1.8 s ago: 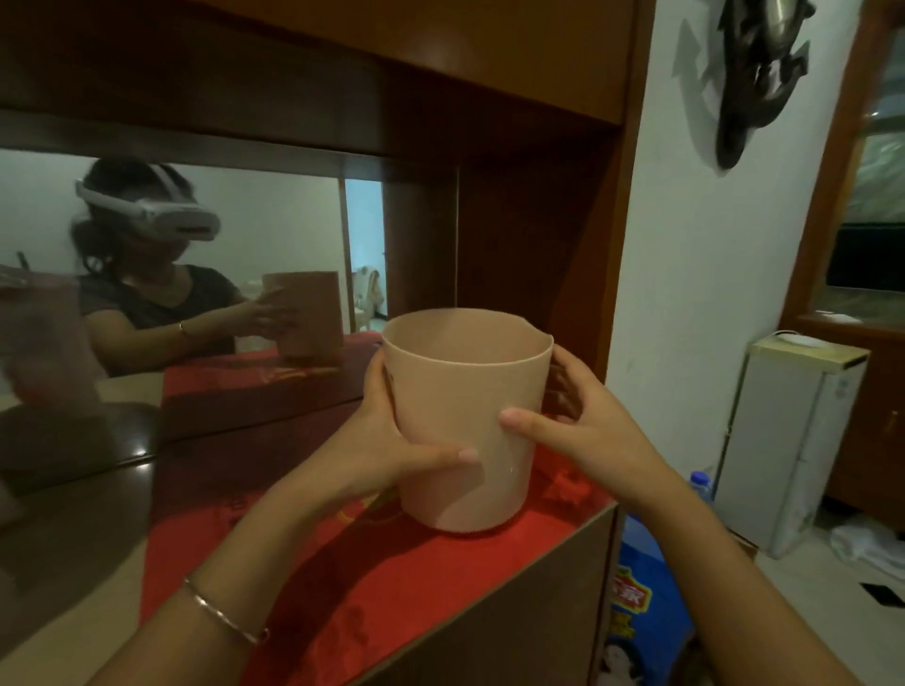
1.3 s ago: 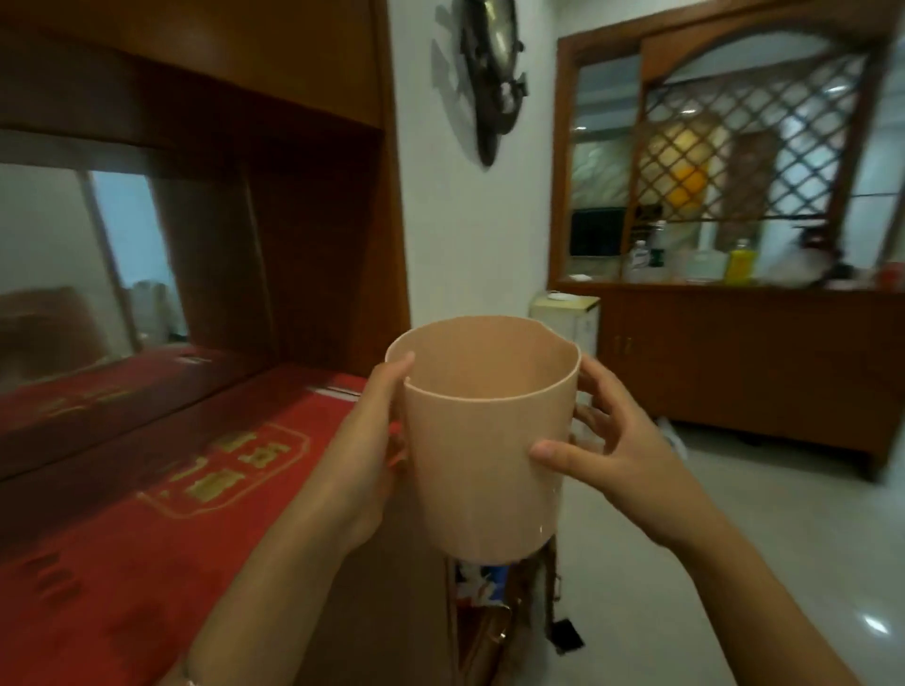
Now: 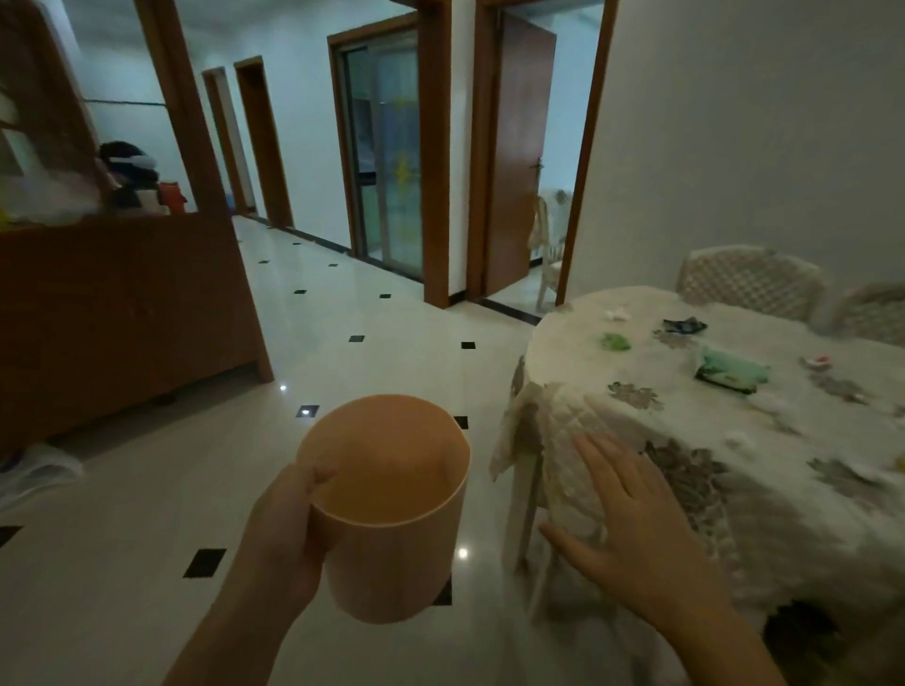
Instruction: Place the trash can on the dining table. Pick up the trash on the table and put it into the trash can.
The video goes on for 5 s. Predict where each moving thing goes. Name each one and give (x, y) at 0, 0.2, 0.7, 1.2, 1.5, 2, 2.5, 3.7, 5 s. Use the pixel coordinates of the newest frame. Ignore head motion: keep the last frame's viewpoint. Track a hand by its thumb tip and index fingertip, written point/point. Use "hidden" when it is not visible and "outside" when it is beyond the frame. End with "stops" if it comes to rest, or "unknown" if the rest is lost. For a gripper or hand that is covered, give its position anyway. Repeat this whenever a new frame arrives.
beige plastic trash can: (387, 504) (403, 387) (445, 295) (508, 256) (540, 257) (580, 262) (599, 273) (600, 269) (612, 266)
small crumpled white tissue: (615, 314) (615, 314) (615, 314) (615, 314) (615, 314) (615, 314) (615, 314) (600, 259) hidden
left hand: (339, 468)/(353, 459) (372, 362)/(376, 353) (428, 276)/(432, 274) (497, 240)/(499, 239) (533, 243)/(538, 242) (582, 248)/(592, 244) (603, 259)/(612, 260) (601, 259)/(612, 253) (612, 255)/(624, 248)
right hand: (539, 525)/(570, 430) (513, 407)/(544, 358) (518, 305)/(543, 279) (548, 278)/(572, 258) (566, 278)/(593, 265) (580, 282)/(611, 278) (604, 296)/(632, 292) (605, 257)/(616, 253) (643, 289)/(651, 287)

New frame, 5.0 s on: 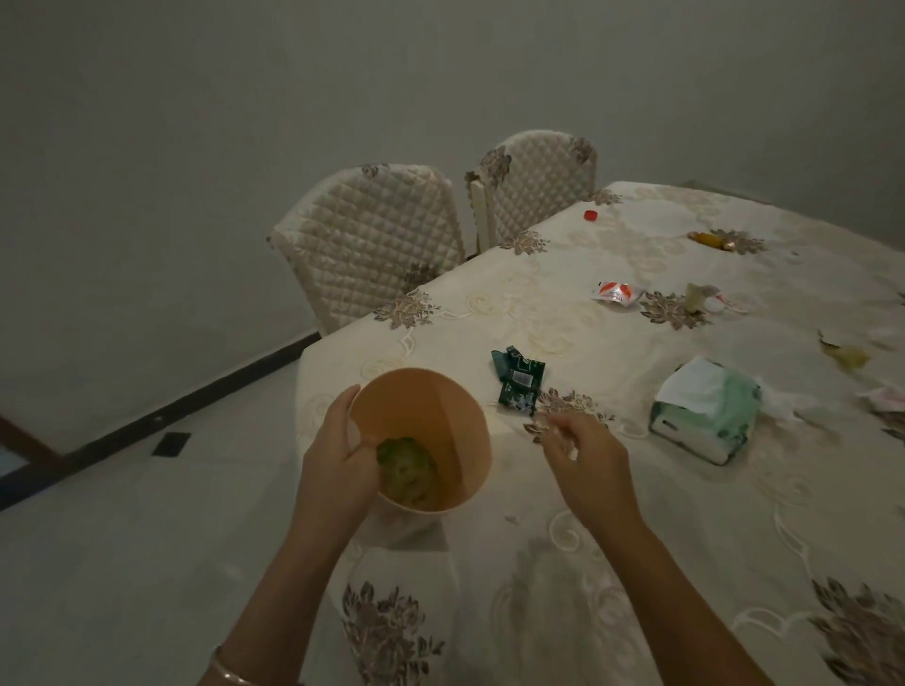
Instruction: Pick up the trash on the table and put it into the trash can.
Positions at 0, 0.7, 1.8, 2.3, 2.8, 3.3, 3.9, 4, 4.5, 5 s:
beige plastic trash can: (420, 450) (389, 338) (429, 358) (422, 379) (472, 403) (495, 409) (579, 462) (621, 488) (841, 547) (819, 489)
dark green wrapper: (518, 379) (516, 374) (732, 450) stops
left hand: (377, 423)/(358, 372) (355, 320)/(354, 281) (396, 327)/(409, 287) (385, 350)/(399, 306) (437, 364)/(457, 322) (465, 371)/(484, 328) (550, 411)/(581, 367) (589, 431)/(623, 385) (784, 489)/(790, 433) (775, 443)/(771, 393)
right hand: (548, 432)/(545, 410) (491, 388)/(523, 364) (527, 373)/(531, 358) (509, 515)/(508, 523) (503, 384)/(507, 378) (578, 592)/(596, 578) (712, 619)/(709, 615) (755, 559)/(747, 547) outside outside

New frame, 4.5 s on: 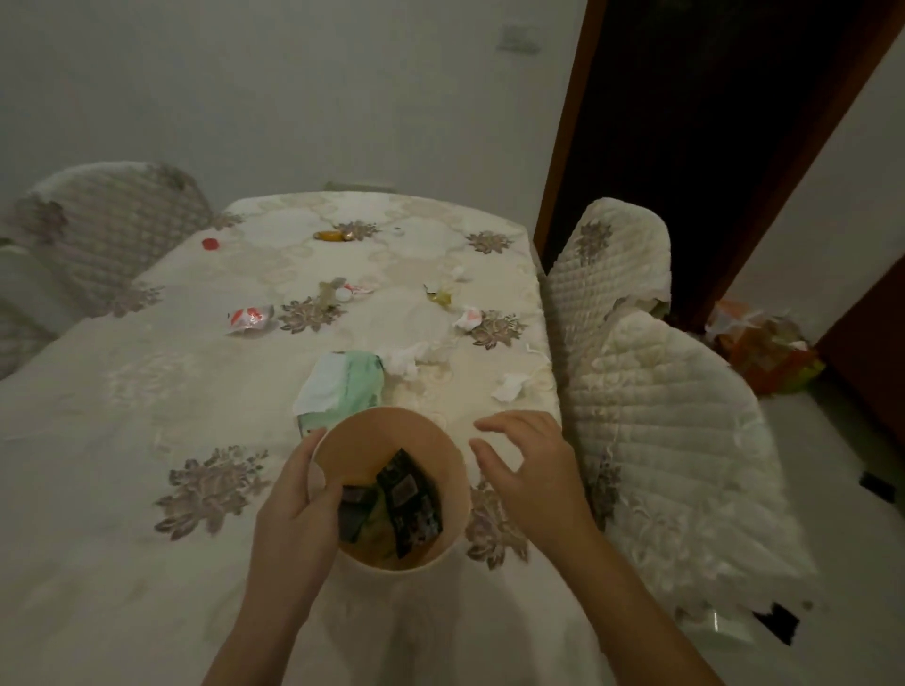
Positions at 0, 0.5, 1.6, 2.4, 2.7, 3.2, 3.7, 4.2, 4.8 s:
beige plastic trash can: (390, 489) (376, 445) (399, 398) (415, 385) (413, 366) (389, 348) (386, 346) (394, 339) (391, 337)
crumpled white tissue piece: (509, 386) (509, 386) (413, 374) (385, 458) stops
large crumpled white tissue: (406, 361) (406, 361) (406, 378) (357, 427) stops
tiny brown scrap: hidden hidden (418, 323) (418, 323) (418, 323) (413, 330) (407, 274) hidden hidden
left hand: (332, 471)/(327, 416) (327, 428)/(315, 384) (345, 401)/(327, 359) (382, 377)/(345, 350) (377, 351)/(347, 327) (343, 346)/(337, 307) (350, 339)/(328, 310) (358, 330)/(331, 303) (348, 336)/(336, 302)
right hand: (471, 436)/(471, 423) (490, 410)/(498, 382) (412, 366)/(405, 367) (429, 351)/(415, 346) (443, 326)/(441, 319) (414, 327)/(413, 329) (412, 272)/(412, 272) (433, 314)/(429, 309) (428, 328)/(428, 333)

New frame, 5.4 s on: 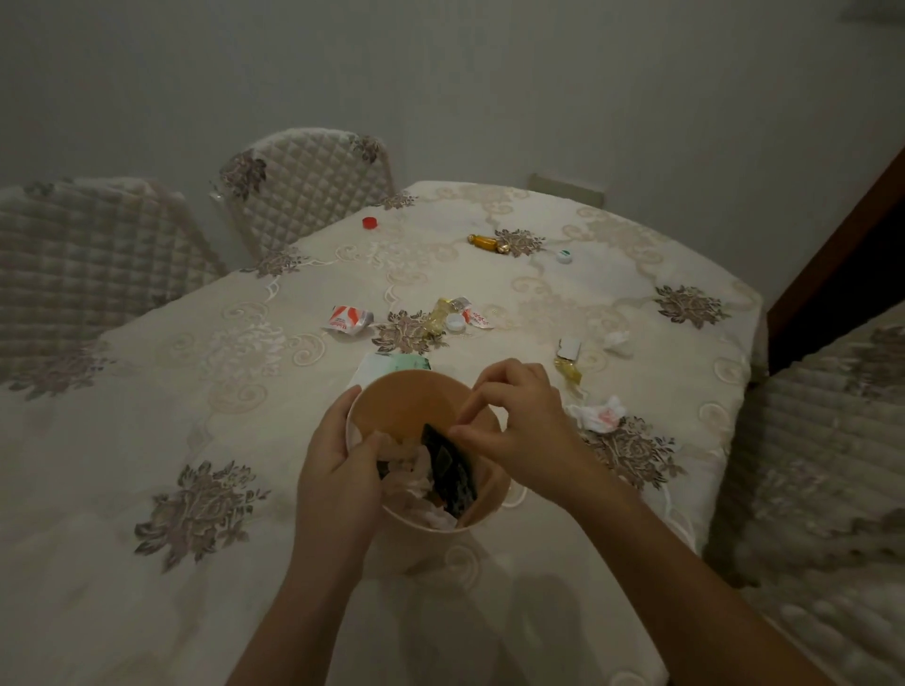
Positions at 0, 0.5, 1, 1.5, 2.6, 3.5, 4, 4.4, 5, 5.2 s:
beige plastic trash can: (428, 453) (438, 433) (465, 406) (455, 432) hidden hidden outside outside outside (893, 136)
pink-stained white tissue: (600, 414) (592, 417) (581, 363) (585, 363) (738, 116) stops
gold foil wrapper: (568, 371) (568, 371) (562, 363) hidden (704, 172) stops
left hand: (381, 428)/(366, 370) (390, 405)/(376, 356) (414, 380)/(414, 336) (408, 402)/(396, 352) unknown
right hand: (443, 429)/(450, 422) (582, 425)/(589, 414) (570, 349)/(569, 353) (559, 336)/(554, 345) unknown

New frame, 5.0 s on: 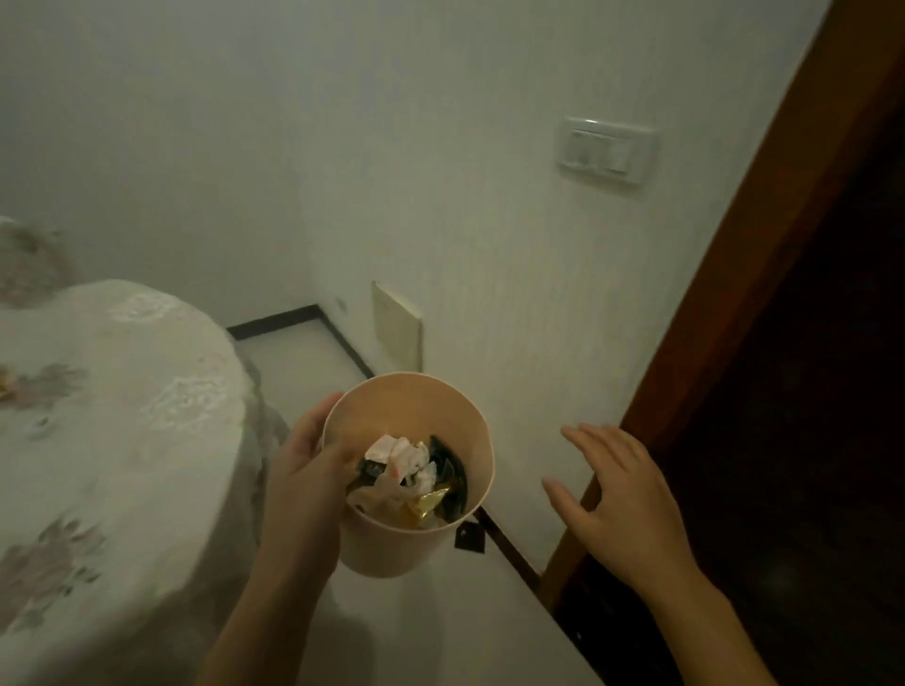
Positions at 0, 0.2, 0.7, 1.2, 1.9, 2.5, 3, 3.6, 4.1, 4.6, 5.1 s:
beige plastic trash can: (409, 470) (362, 381) (245, 316) (81, 368) outside outside outside outside outside outside outside
white and green bottle cap: (40, 428) (40, 428) (40, 428) (36, 447) (30, 472) outside outside stops
left hand: (357, 430)/(351, 382) (312, 355)/(301, 318) (196, 317)/(165, 290) (33, 380)/outside outside outside outside outside outside outside outside
right hand: (542, 475)/(561, 418) (473, 382)/(485, 342) (328, 282)/(322, 268) (176, 310)/(151, 297) (43, 425)/(4, 441) outside outside outside outside outside outside

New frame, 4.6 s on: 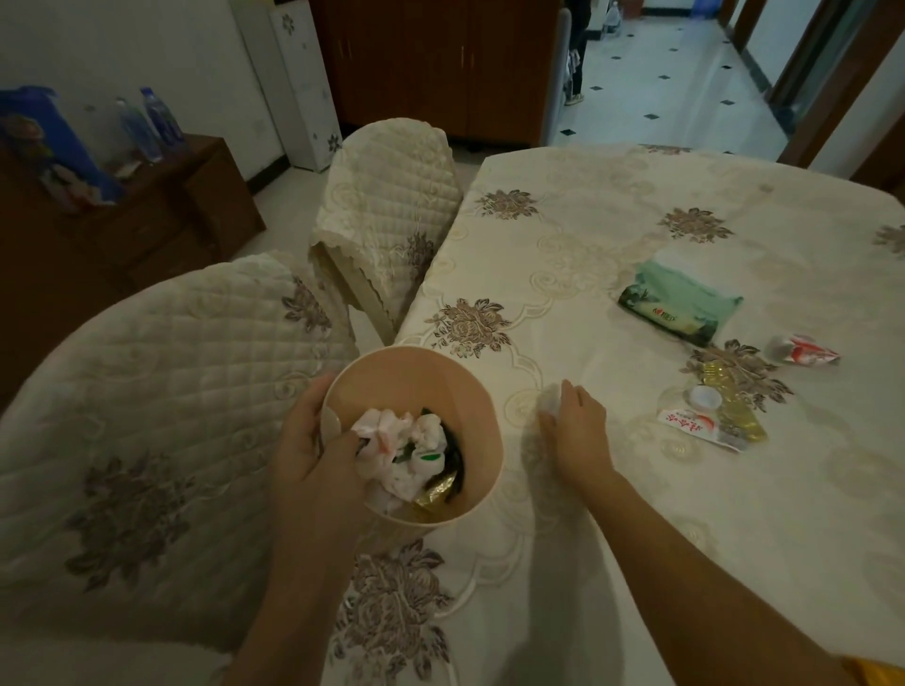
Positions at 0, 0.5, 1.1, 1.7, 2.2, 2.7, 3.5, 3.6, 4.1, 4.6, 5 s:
beige plastic trash can: (413, 437) (422, 450) (587, 539) (591, 436) (621, 454) (652, 482) (629, 451) (635, 459) (717, 670) outside outside
small grey-white card: (552, 400) (568, 402) (561, 483) (561, 483) (561, 483) (561, 483) (561, 483) (561, 483) hidden hidden hidden
plain white bottle cap: (704, 399) (704, 399) (704, 399) (703, 395) (749, 385) hidden hidden hidden hidden hidden hidden
yellow and white wrapper with red print: (715, 413) (715, 413) (715, 413) (715, 413) (715, 413) (715, 413) (738, 402) (758, 389) (693, 665) outside outside
orange-gold candy wrapper: (877, 672) (877, 672) (877, 672) (877, 672) (877, 672) (877, 672) (877, 672) (877, 672) (877, 672) outside (879, 671)
left hand: (350, 408)/(349, 364) (357, 415)/(353, 376) (514, 483)/(513, 424) (526, 403)/(535, 356) (563, 424)/(562, 367) (588, 442)/(583, 383) (558, 426)/(567, 367) (586, 432)/(566, 365) (640, 587)/(643, 512) (644, 669)/(664, 604) (675, 669)/(670, 574)
right hand: (547, 411)/(563, 387) (569, 406)/(574, 376) (651, 489)/(642, 454) (690, 406)/(696, 380) (718, 393)/(736, 352) (721, 420)/(725, 389) (743, 419)/(740, 402) (762, 407)/(762, 389) (712, 656)/(691, 590) outside outside

